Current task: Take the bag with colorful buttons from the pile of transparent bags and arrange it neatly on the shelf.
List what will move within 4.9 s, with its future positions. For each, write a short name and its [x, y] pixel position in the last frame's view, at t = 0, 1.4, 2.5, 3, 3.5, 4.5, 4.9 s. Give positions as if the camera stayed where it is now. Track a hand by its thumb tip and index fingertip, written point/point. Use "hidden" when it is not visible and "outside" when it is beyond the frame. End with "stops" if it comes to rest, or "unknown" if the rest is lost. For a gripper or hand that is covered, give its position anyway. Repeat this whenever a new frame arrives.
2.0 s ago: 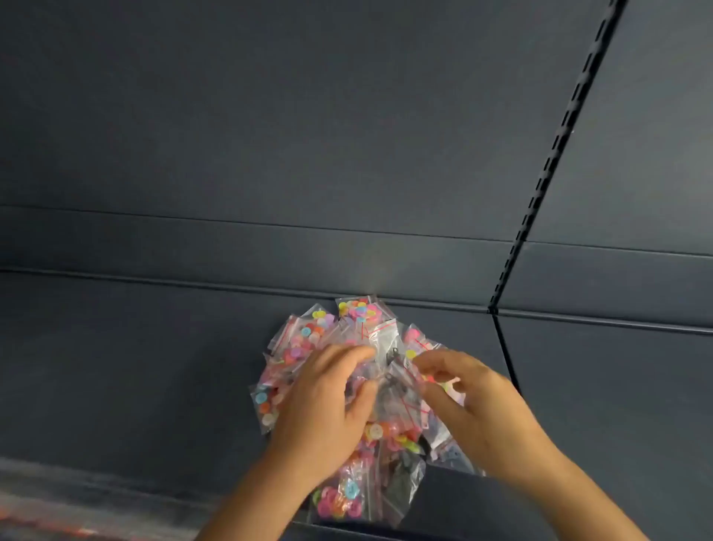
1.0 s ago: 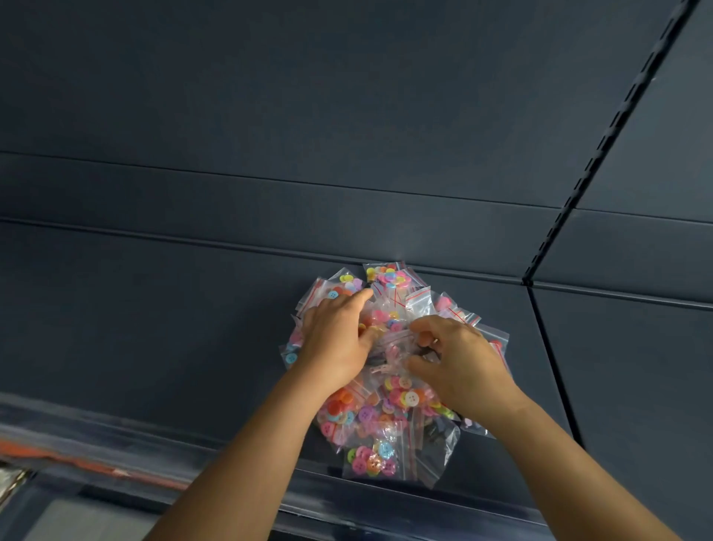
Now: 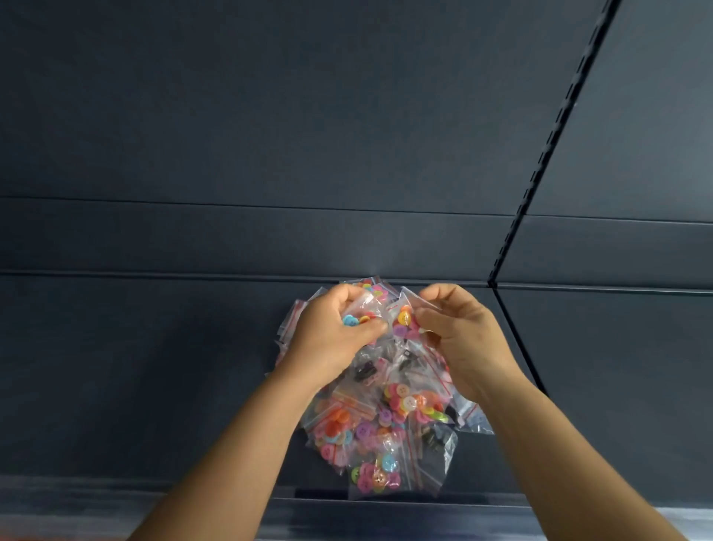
small bag of colorful buttons: [362, 313] [558, 328] [537, 304] [540, 301] [543, 306] stops
small bag of colorful buttons: [409, 316] [583, 331] [570, 306] [572, 302] [577, 308] stops
left hand: [387, 321]/[375, 295] [555, 302]/[556, 304] [566, 329]/[556, 298] [571, 322]/[557, 289] [499, 342]/[484, 297] [414, 387]/[403, 351] [390, 372]/[390, 374]
right hand: [412, 316]/[417, 303] [601, 308]/[593, 303] [589, 327]/[569, 298] [586, 326]/[568, 294] [510, 342]/[493, 295] [437, 368]/[422, 337] [425, 386]/[429, 386]

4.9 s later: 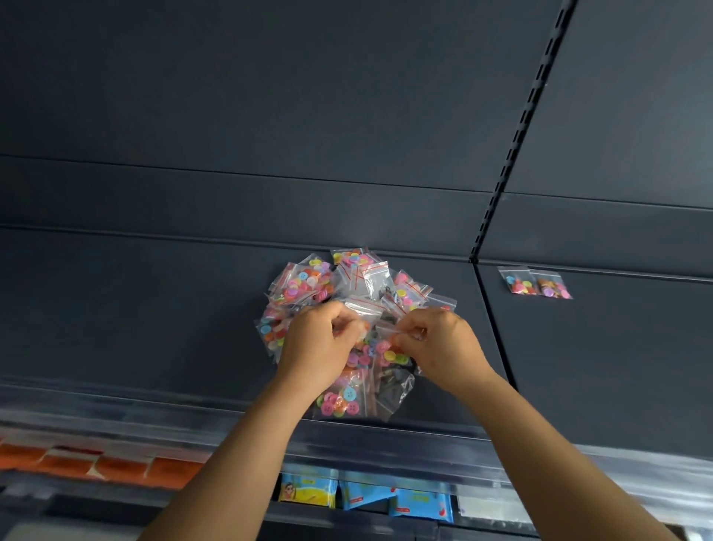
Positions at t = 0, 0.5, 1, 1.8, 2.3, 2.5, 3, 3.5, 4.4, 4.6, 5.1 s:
small bag of colorful buttons: [359, 318] [419, 299] [516, 286] [536, 317] [534, 320] [536, 317] stops
small bag of colorful buttons: [391, 347] [446, 307] [547, 297] [575, 322] [568, 326] [567, 323] [564, 320] [563, 318] [576, 324] stops
small bag of colorful buttons: hidden hidden hidden [415, 319] [415, 319] [415, 319] [415, 319] [415, 319] [415, 319] [414, 322] [429, 308]
left hand: [359, 320]/[359, 322] [430, 287]/[429, 299] [538, 309]/[535, 285] [535, 301]/[530, 304] [543, 321]/[542, 305] [543, 320]/[543, 301] [549, 316]/[542, 297] [544, 315]/[535, 283] [406, 293]/[403, 285] [397, 303]/[397, 268] [402, 286]/[396, 280]
right hand: [391, 336]/[395, 337] [451, 296]/[451, 299] [554, 268]/[544, 284] [595, 306]/[587, 309] [572, 326]/[567, 337] [571, 320]/[565, 327] [569, 314]/[561, 317] [565, 311]/[556, 300] [429, 314]/[436, 314] [421, 317]/[429, 318] [439, 292]/[436, 292]

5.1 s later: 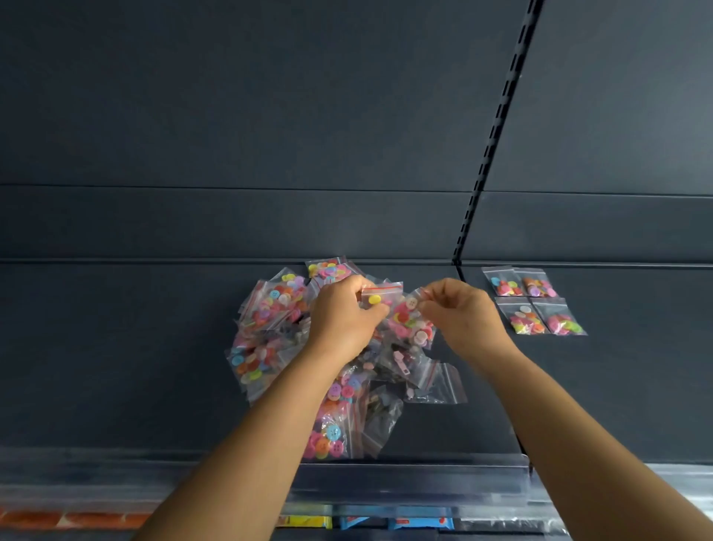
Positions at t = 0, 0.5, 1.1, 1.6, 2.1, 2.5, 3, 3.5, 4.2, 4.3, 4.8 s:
small bag of colorful buttons: [381, 299] [446, 290] [574, 272] [572, 290] [570, 284] [609, 255] [606, 251] [587, 256] [564, 278] [565, 279] [559, 281]
small bag of colorful buttons: [413, 321] [481, 301] [616, 278] [605, 292] [606, 292] [626, 291] [626, 291] [626, 291] [609, 284] [608, 284] [597, 281]
left hand: [383, 301]/[376, 295] [462, 278]/[463, 286] [577, 260]/[580, 269] [572, 269]/[563, 248] [583, 282]/[570, 280] [620, 260]/[615, 247] [595, 258]/[605, 253] [578, 261]/[578, 253] [575, 293]/[575, 282] [575, 287]/[574, 274] [571, 292]/[571, 270]
right hand: [422, 304]/[419, 305] [482, 276]/[480, 276] [621, 267]/[622, 279] [618, 277]/[611, 256] [603, 289]/[588, 286] [616, 260]/[608, 265] [620, 267]/[615, 253] [605, 261]/[607, 264] [612, 284]/[595, 288] [609, 282]/[594, 284] [599, 278]/[589, 285]

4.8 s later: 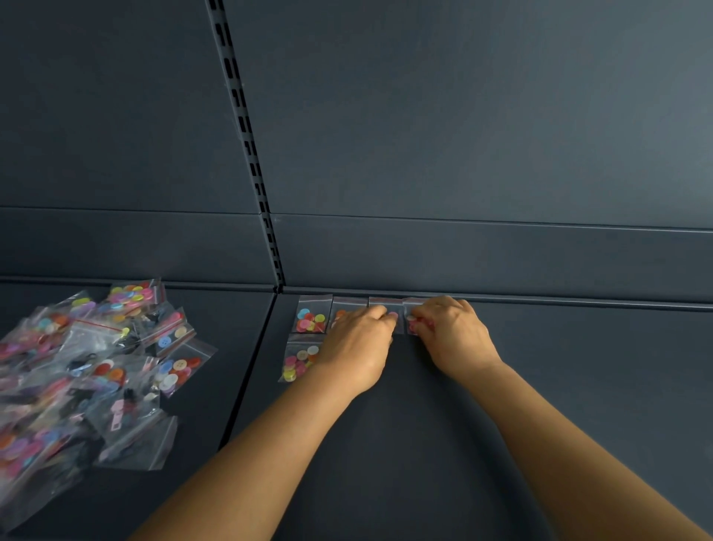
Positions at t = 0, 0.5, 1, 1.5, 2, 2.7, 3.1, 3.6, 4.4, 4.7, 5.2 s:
small bag of colorful buttons: [418, 318] [401, 317] [422, 319] stops
small bag of colorful buttons: hidden hidden hidden [168, 327] [180, 331] [201, 335] [229, 324] [330, 331] [393, 367] stops
small bag of colorful buttons: [182, 367] [182, 367] [182, 367] [182, 367] [188, 371] [207, 351] [238, 347] [360, 337] [435, 374] [430, 372] [423, 369]
left hand: [382, 330]/[394, 303] [370, 330]/[372, 297] [198, 332]/[197, 287] [145, 353]/[177, 321] [159, 345]/[185, 305] [207, 331]/[210, 326] [231, 316]/[230, 324] [343, 325]/[344, 330] [385, 348]/[385, 311] [385, 380]/[401, 353] [387, 368]/[394, 349]
right hand: [417, 314]/[415, 321] [388, 320]/[387, 305] [229, 331]/[236, 293] [191, 351]/[204, 330] [201, 342]/[209, 336] [226, 325]/[213, 324] [253, 317]/[245, 305] [366, 318]/[363, 314] [446, 359]/[441, 332] [436, 361]/[430, 341] [425, 367]/[417, 373]

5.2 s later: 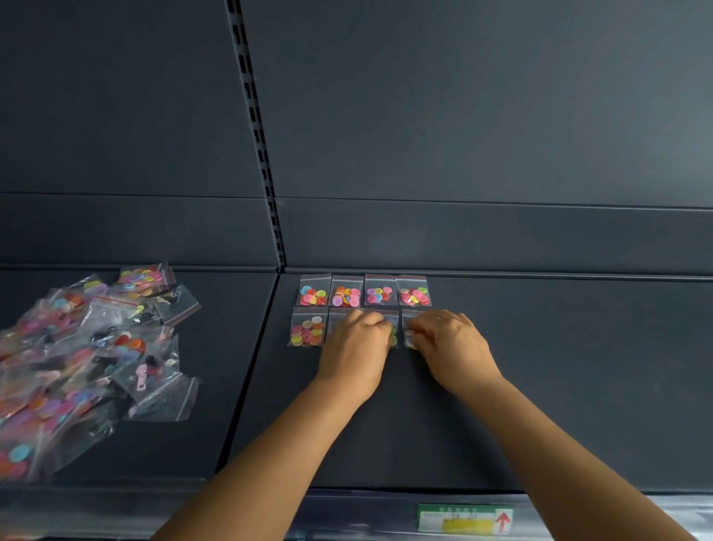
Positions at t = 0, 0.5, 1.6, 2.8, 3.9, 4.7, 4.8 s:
small bag of colorful buttons: hidden hidden hidden [29, 353] outside [264, 385] [281, 386]
small bag of colorful buttons: hidden hidden hidden [88, 323] [88, 380] [338, 376] [354, 382]
left hand: [383, 332]/[389, 317] [385, 331]/[383, 299] [75, 358]/[91, 319] [48, 328]/[52, 328] [16, 368]/[24, 392] [266, 360]/[269, 376] [280, 361]/[280, 376]
right hand: [417, 329]/[410, 336] [409, 328]/[405, 327] [130, 352]/[147, 324] [58, 318]/[56, 312] [49, 361]/[31, 360] [339, 364]/[324, 380] [359, 370]/[348, 384]

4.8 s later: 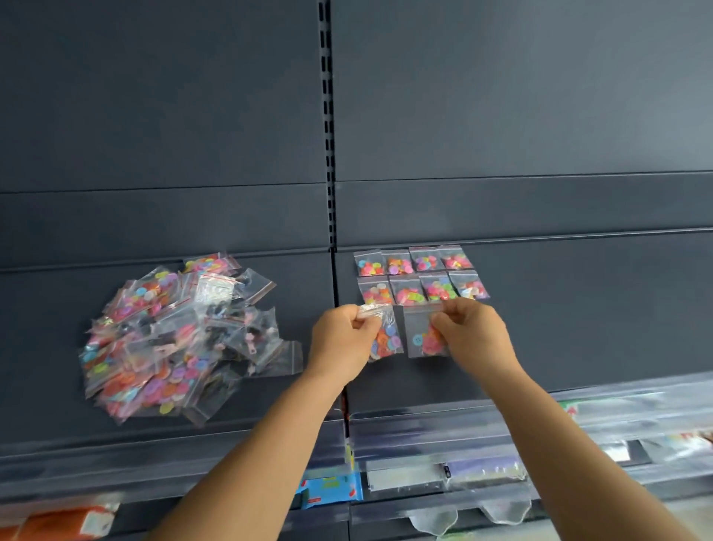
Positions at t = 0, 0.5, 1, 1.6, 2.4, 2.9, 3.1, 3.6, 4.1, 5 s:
small bag of colorful buttons: hidden hidden hidden hidden [157, 382] [163, 374] [160, 361] [129, 345] [123, 344] [317, 328]
small bag of colorful buttons: hidden hidden hidden hidden hidden hidden hidden [197, 315] [166, 299] [334, 298]
left hand: [374, 315]/[376, 328] [389, 330]/[391, 316] [390, 331]/[395, 317] [326, 335]/[323, 300] [142, 381]/[137, 342] [159, 376]/[156, 339] [168, 363]/[160, 323] [125, 343]/[122, 329] [109, 327]/[120, 332] [313, 296]/[316, 294]
right hand: [440, 316]/[434, 327] [420, 340]/[412, 334] [411, 327]/[407, 321] [337, 327]/[335, 294] [184, 383]/[190, 349] [197, 361]/[189, 360] [180, 351]/[164, 345] [202, 321]/[206, 302] [183, 294]/[180, 296] [337, 285]/[336, 308]

